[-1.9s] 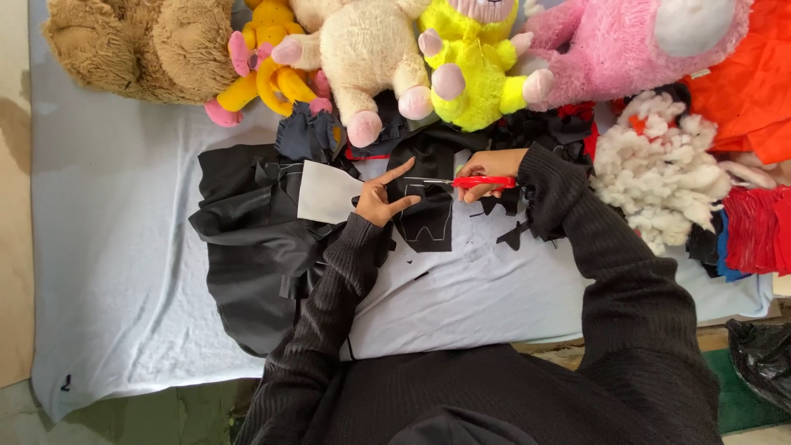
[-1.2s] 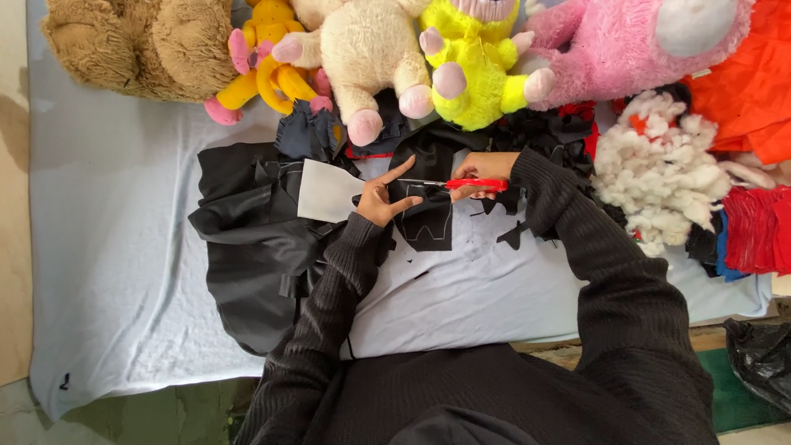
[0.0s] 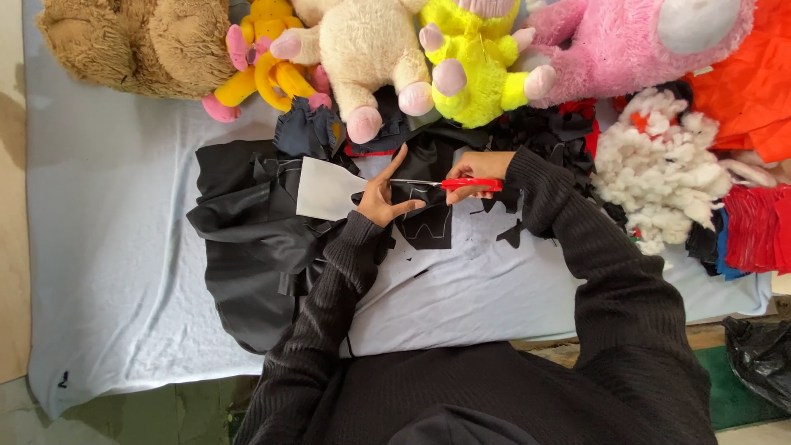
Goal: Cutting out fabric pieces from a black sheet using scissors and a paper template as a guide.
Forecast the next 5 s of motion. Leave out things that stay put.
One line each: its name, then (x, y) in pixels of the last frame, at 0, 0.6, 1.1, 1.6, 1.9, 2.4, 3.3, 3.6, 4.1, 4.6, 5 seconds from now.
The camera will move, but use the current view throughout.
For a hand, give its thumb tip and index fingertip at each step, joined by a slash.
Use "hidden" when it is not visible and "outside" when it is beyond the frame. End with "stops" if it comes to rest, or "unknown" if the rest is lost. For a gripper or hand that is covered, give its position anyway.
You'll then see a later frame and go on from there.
red-handled scissors: (446, 184) (445, 186) (443, 186) (451, 156) (450, 168) (451, 170) (462, 158) (464, 155) (466, 155) (438, 176) (414, 187)
black fabric piece with chalk outline: (424, 216) (424, 218) (424, 219) (418, 231) (413, 234) (411, 230) (427, 198) (422, 195) (416, 204) (406, 235) (391, 244)
left hand: (423, 203)/(405, 144) (423, 205)/(405, 146) (426, 209)/(409, 149) (405, 210)/(375, 161) (401, 214)/(383, 161) (400, 215)/(391, 168) (402, 219)/(382, 172) (414, 213)/(390, 173) (406, 220)/(394, 181) (393, 237)/(412, 227) (406, 255)/(417, 226)
right hand: (456, 205)/(454, 200) (452, 203)/(452, 205) (448, 198)/(449, 208) (430, 185)/(441, 178) (421, 203)/(434, 186) (421, 195)/(435, 186) (426, 191)/(440, 172) (426, 188)/(441, 169) (427, 186)/(444, 168) (427, 189)/(429, 195) (420, 229)/(413, 207)

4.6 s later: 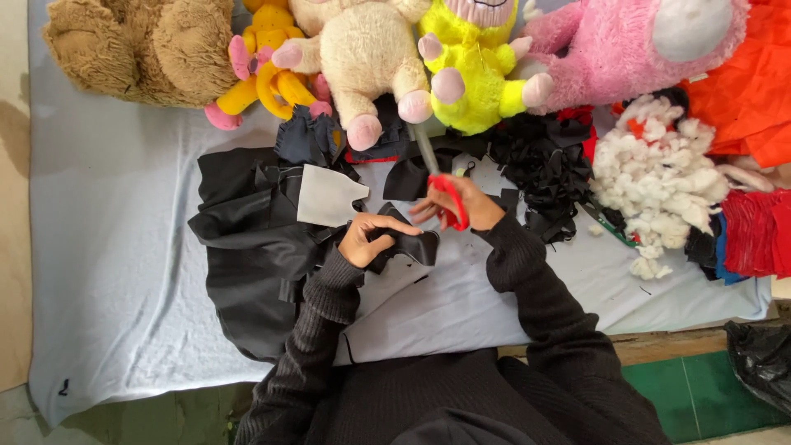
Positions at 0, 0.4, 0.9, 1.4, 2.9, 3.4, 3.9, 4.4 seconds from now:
red-handled scissors: (436, 179) (413, 190) (432, 175) (446, 162) (442, 243) (441, 243) stops
black fabric piece with chalk outline: (405, 237) (391, 247) (399, 219) (405, 196) (383, 183) (397, 188) stops
left hand: (392, 239)/(412, 229) (406, 257)/(416, 228) (354, 197)/(377, 163) (396, 210)/(374, 166) (402, 200)/(378, 162) (413, 205)/(394, 165) stops
right hand: (426, 192)/(428, 197) (419, 232)/(412, 210) (418, 216)/(420, 194) (417, 195)/(424, 164) (447, 269)/(424, 261) (447, 275)/(427, 261) (434, 256)/(425, 255) (434, 252)/(425, 255)

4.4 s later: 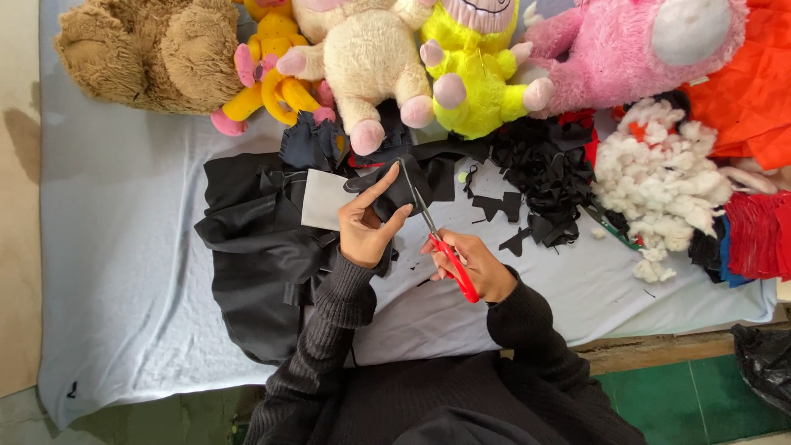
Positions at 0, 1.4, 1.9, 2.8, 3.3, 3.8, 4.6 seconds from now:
left hand: (410, 204)/(393, 163) (407, 220)/(392, 173) (406, 221)/(390, 173) (405, 222)/(389, 174) (406, 222)/(389, 174) (400, 206)/(381, 167) (418, 223)/(395, 176)
right hand: (435, 254)/(426, 256) (432, 257)/(424, 259) (431, 258)/(425, 260) (429, 258)/(426, 266) (428, 259)/(431, 272) (435, 281)/(424, 266) (433, 252)/(425, 262)

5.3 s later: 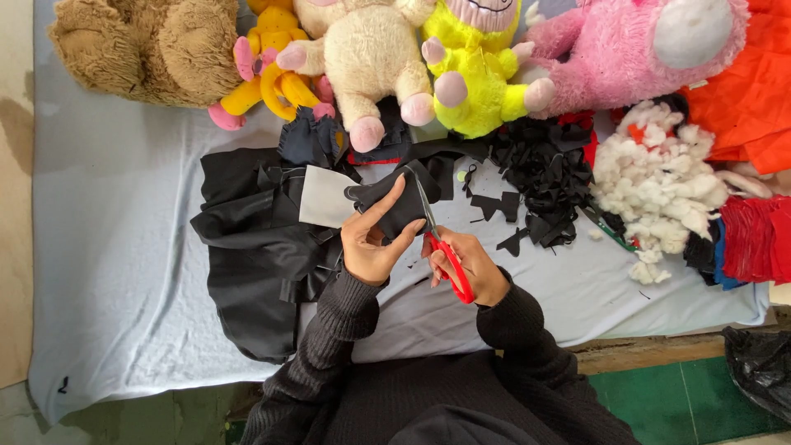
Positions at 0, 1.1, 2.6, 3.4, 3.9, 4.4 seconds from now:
right hand: (431, 250)/(427, 261) (431, 251)/(433, 272) (445, 270)/(429, 269) (438, 243)/(431, 259) (438, 242)/(433, 263) (437, 250)/(437, 267)

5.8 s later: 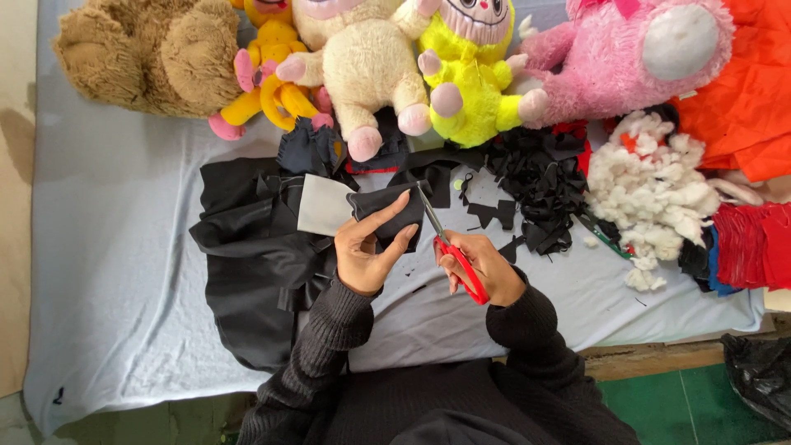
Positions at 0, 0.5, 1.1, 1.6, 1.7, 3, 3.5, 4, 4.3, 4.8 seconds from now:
left hand: (415, 230)/(402, 197) (415, 232)/(400, 197) (417, 233)/(401, 194) (417, 233)/(399, 191) (422, 237)/(406, 194) (432, 242)/(410, 198) (426, 239)/(409, 199) (430, 243)/(409, 201) (409, 229)/(406, 199) (422, 234)/(405, 197)
right hand: (441, 252)/(450, 271) (440, 256)/(446, 276) (438, 273)/(431, 265) (448, 276)/(429, 264) (449, 271)/(430, 262) (441, 248)/(437, 266) (440, 247)/(439, 268) stops

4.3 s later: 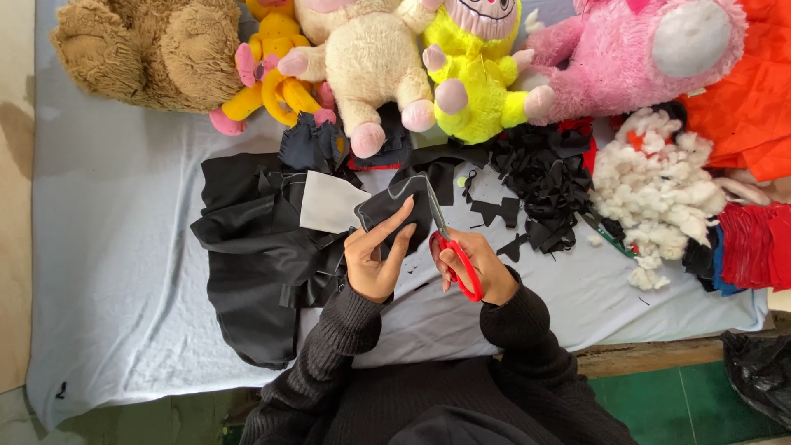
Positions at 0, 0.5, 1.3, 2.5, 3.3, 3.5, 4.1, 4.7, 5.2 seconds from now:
left hand: (410, 229)/(407, 199) (424, 233)/(407, 196) (424, 235)/(413, 202) (426, 233)/(414, 199) (427, 234)/(415, 201) (425, 235)/(412, 203) (421, 231)/(409, 199) (411, 222)/(403, 187) (418, 227)/(411, 188)
right hand: (440, 249)/(439, 263) (436, 247)/(442, 268) (443, 248)/(436, 264) (440, 245)/(437, 263) (439, 245)/(443, 264) (440, 246)/(445, 264) (448, 247)/(443, 259) (462, 279)/(452, 272) (453, 269)/(449, 269)

